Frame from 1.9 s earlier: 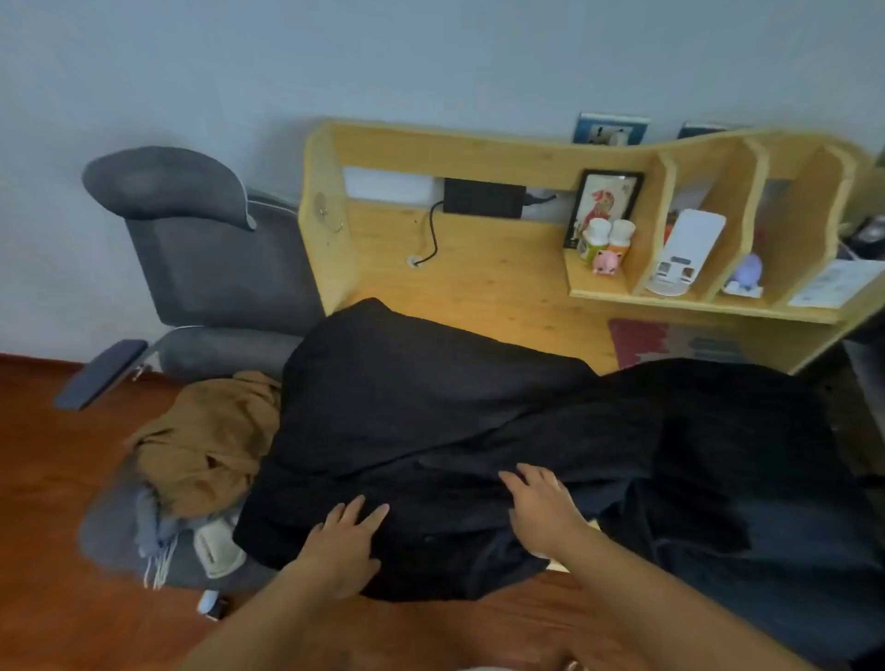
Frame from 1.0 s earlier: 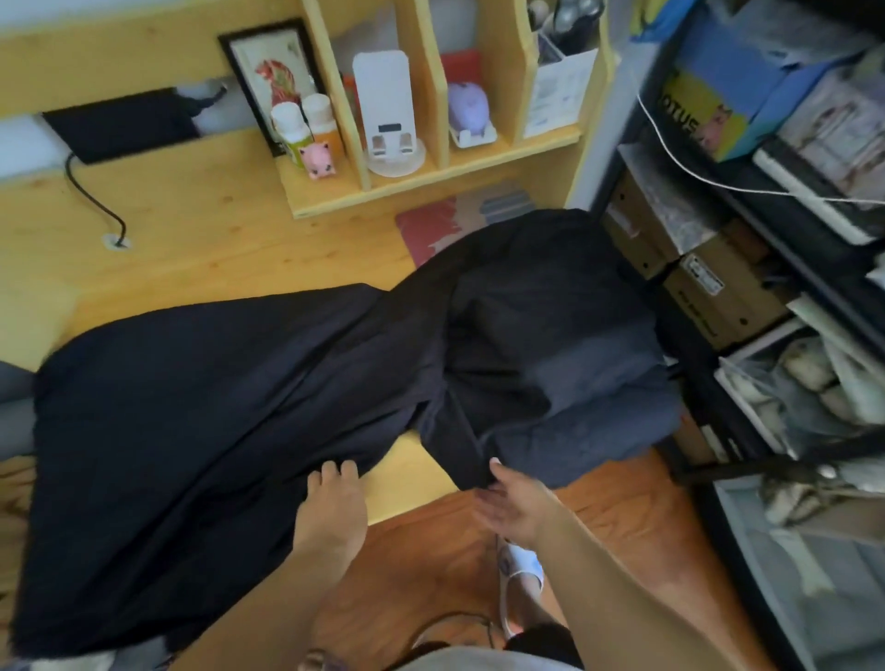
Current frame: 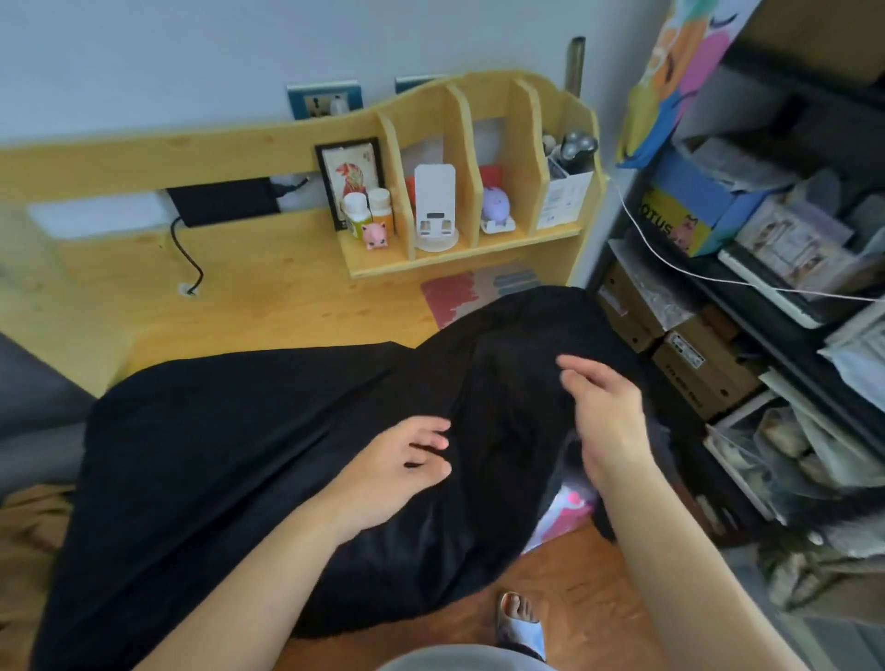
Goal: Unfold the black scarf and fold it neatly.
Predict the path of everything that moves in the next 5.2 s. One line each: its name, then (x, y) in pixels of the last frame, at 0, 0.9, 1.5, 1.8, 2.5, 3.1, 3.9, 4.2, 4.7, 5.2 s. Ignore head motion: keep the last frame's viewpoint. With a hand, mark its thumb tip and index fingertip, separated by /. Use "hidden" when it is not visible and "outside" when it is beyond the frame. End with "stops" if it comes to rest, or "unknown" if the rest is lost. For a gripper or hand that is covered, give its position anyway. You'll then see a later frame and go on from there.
black scarf: (332, 436) (420, 423) (282, 440) (224, 455) (276, 493) (263, 511) (269, 505) (251, 553) (257, 535) (274, 514)
left hand: (448, 463)/(452, 421) (401, 358)/(416, 369) (118, 371)/(106, 362) (386, 466)/(370, 377) (192, 376)/(222, 372) (234, 360)/(207, 331) (153, 450)/(164, 461) (323, 435)/(288, 358) (264, 480)/(220, 526) (201, 418)/(176, 485)
right hand: (562, 376)/(555, 361) (700, 288)/(697, 278) (490, 378)/(498, 368) (368, 440)/(352, 411) (410, 357)/(390, 351) (367, 292)/(348, 296) (514, 283)/(509, 288) (341, 360)/(344, 370) (476, 355)/(473, 361) (518, 248)/(491, 235)

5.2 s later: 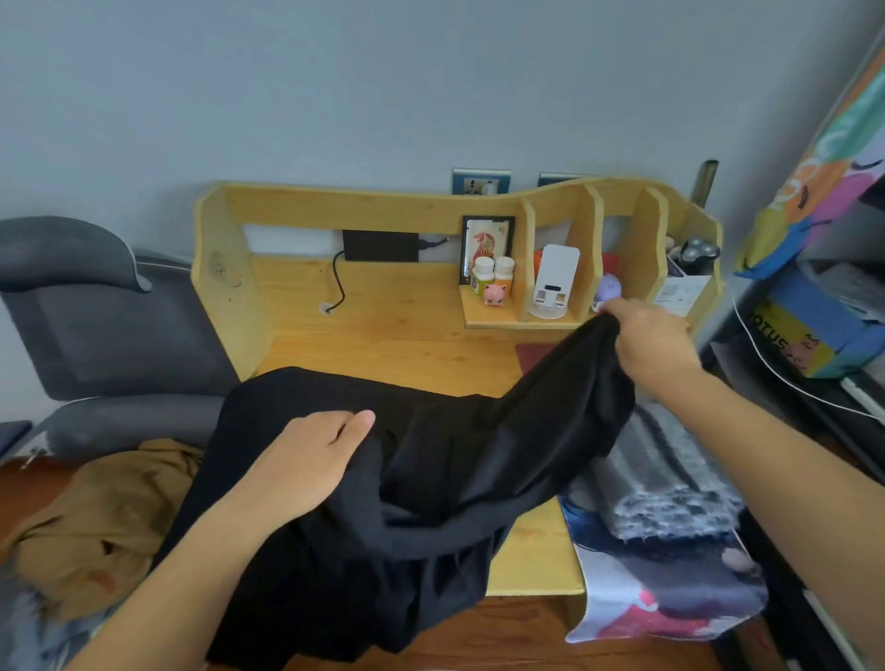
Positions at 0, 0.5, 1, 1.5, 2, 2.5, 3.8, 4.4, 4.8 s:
black scarf: (394, 505) (381, 515) (396, 521) (397, 519) (392, 531) (401, 516) (405, 511) (416, 493) (421, 418)
left hand: (370, 406)/(340, 454) (436, 432)/(457, 436) (431, 427)/(460, 422) (449, 422)/(467, 420) (469, 447)/(483, 445) (433, 425)/(448, 428) (451, 385)/(453, 369) (455, 270)/(459, 269) (385, 85)/(386, 97)
right hand: (640, 330)/(615, 314) (514, 375)/(497, 341) (526, 408)/(513, 377) (508, 350)/(504, 348) (454, 424)/(442, 405) (563, 434)/(586, 448) (460, 384)/(438, 391) (486, 389)/(463, 373) (626, 397)/(608, 401)

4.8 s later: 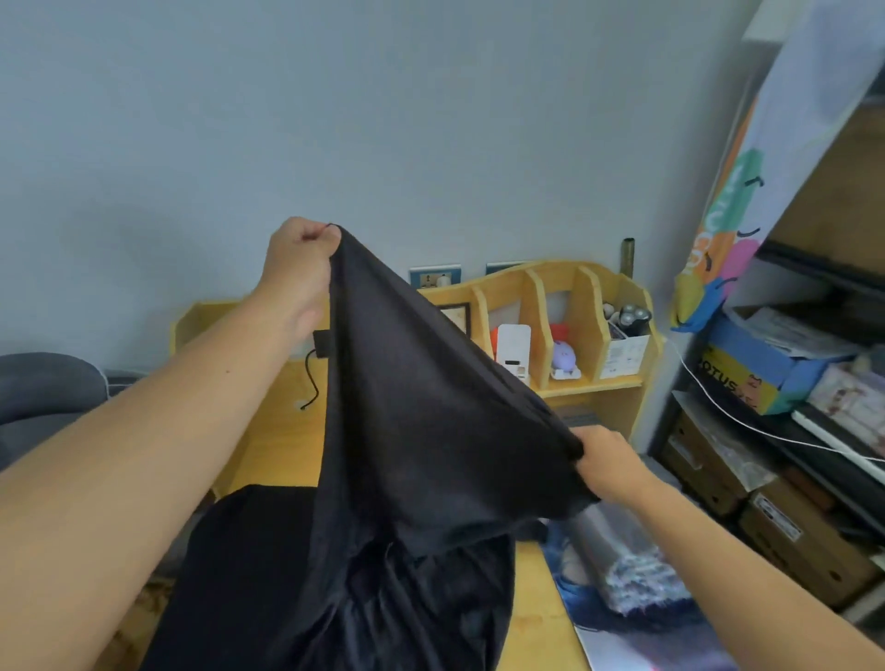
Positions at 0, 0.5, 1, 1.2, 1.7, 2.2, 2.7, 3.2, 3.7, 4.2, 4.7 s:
black scarf: (394, 512) (422, 505) (412, 509) (406, 508) (424, 495) (440, 498) (434, 510) (433, 513) (427, 514) (430, 512) (483, 530)
left hand: (335, 228)/(337, 235) (324, 258)/(324, 258) (301, 301)/(303, 299) (271, 306)/(275, 299) (334, 280)/(334, 276) (408, 261)/(411, 257) (378, 280)/(384, 277) (336, 295)/(335, 288) (331, 296)/(327, 288) (367, 297)/(368, 289) (586, 355)/(577, 338)
right hand: (586, 462)/(572, 468) (657, 420)/(638, 397) (664, 423)/(624, 428) (626, 427)/(632, 442) (679, 395)/(677, 379) (684, 469)/(682, 447) (659, 495)/(667, 507) (674, 431)/(675, 428) (662, 442)/(668, 415) (677, 454)/(678, 433) (582, 350)/(574, 365)

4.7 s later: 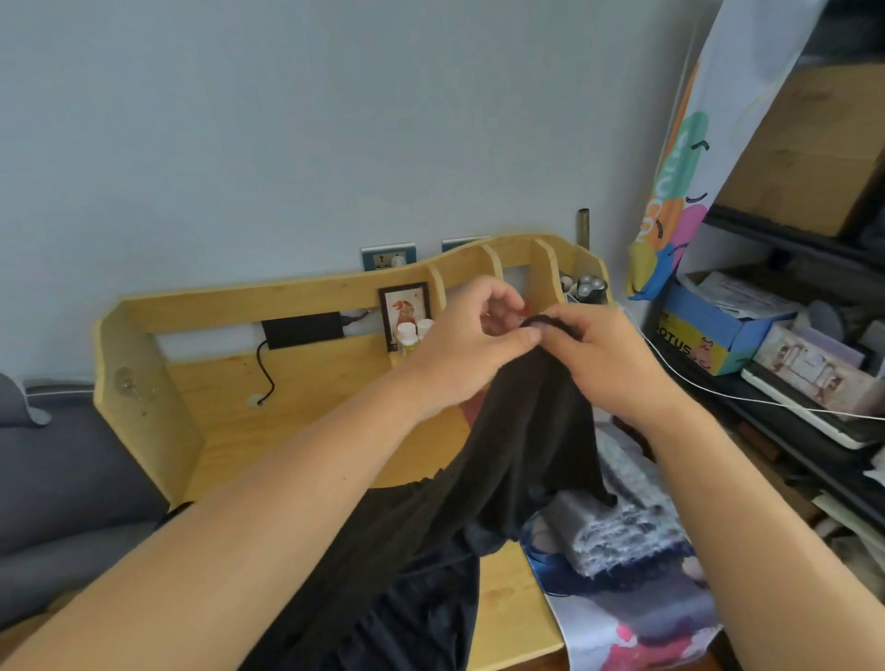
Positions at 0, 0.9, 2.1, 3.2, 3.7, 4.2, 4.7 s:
black scarf: (436, 519) (448, 543) (376, 512) (351, 454) (334, 460) (368, 478) (390, 445)
left hand: (534, 328)/(524, 311) (524, 375)/(500, 385) (358, 426)/(374, 429) (298, 406)/(322, 419) (277, 385)/(305, 387) (373, 401)/(347, 424) (375, 471)/(372, 499)
right hand: (531, 324)/(523, 339) (512, 241)/(529, 270) (340, 147)/(356, 170) (341, 127)/(349, 148) (352, 142)/(357, 159) (333, 134)/(339, 149) (366, 129)/(373, 136)

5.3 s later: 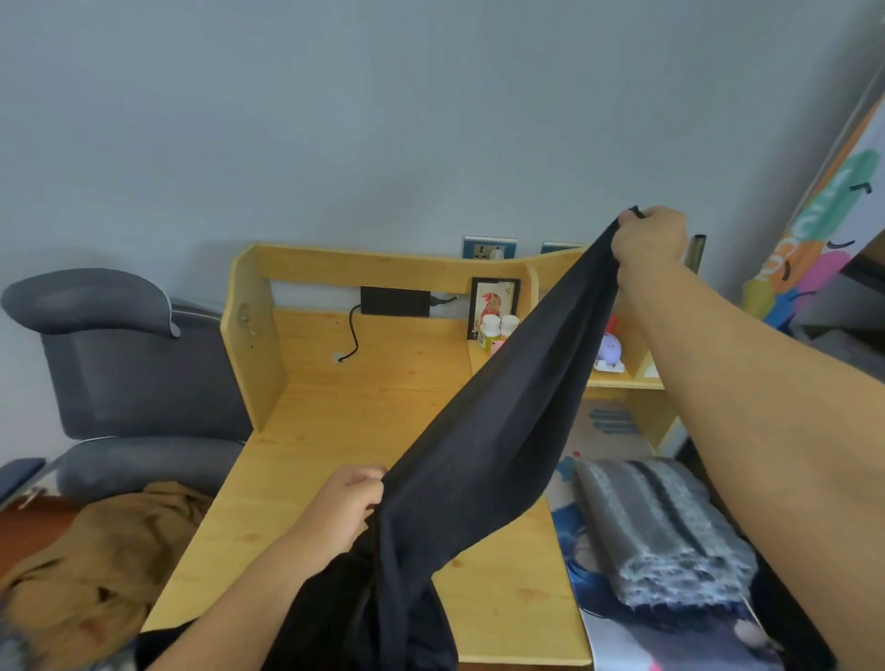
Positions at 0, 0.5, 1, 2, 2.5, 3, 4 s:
black scarf: (436, 498) (448, 509) (439, 510) (404, 466) (411, 391) (445, 408) (445, 434)
left hand: (389, 498)/(364, 507) (376, 473)/(381, 474) (344, 450)/(354, 448) (415, 261)/(403, 254) (389, 271)/(394, 271) (400, 380)/(419, 373) (332, 475)/(336, 480)
right hand: (628, 219)/(628, 233) (657, 243)/(655, 256) (643, 300)/(655, 305) (415, 228)/(411, 243) (445, 87)/(435, 98) (469, 83)/(461, 93) (570, 143)/(568, 163)

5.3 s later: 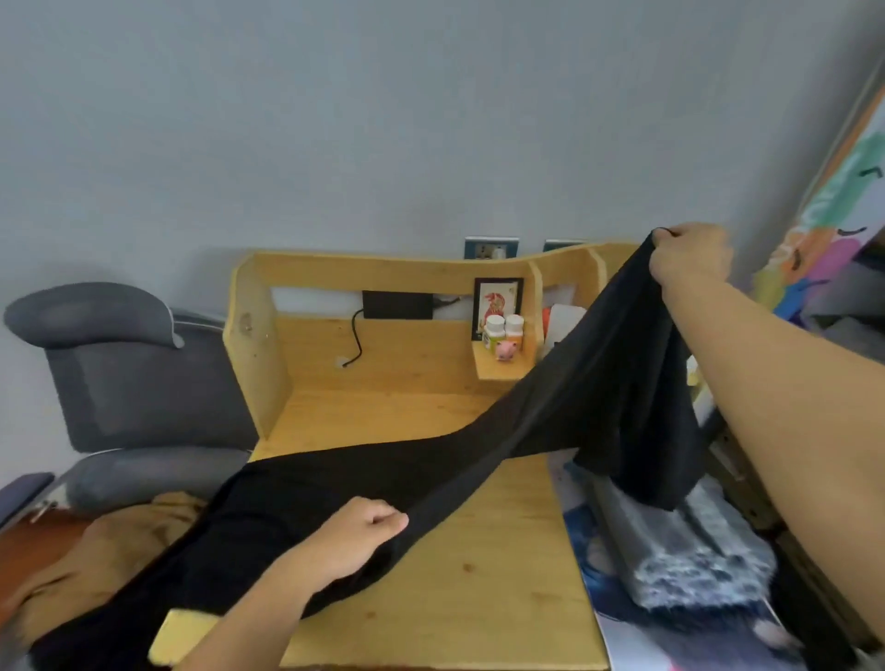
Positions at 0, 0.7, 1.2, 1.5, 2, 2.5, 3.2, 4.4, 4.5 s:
black scarf: (442, 470) (444, 455) (442, 463) (413, 508) (385, 533) (371, 490) (370, 506) (336, 446) (342, 449)
left hand: (406, 517)/(409, 536) (314, 450)/(318, 449) (388, 431)/(390, 434) (387, 442)/(390, 448) (381, 458)/(383, 460) (346, 488)/(341, 474) (336, 509)/(338, 494) (311, 501)/(308, 517) (300, 500)/(289, 526)
right hand: (667, 234)/(658, 249) (656, 280)/(650, 284) (492, 333)/(489, 336) (400, 457)/(407, 459) (366, 476)/(405, 478) (382, 406)/(423, 419) (385, 412)/(419, 431) (437, 215)/(459, 227) (447, 208)/(470, 216)

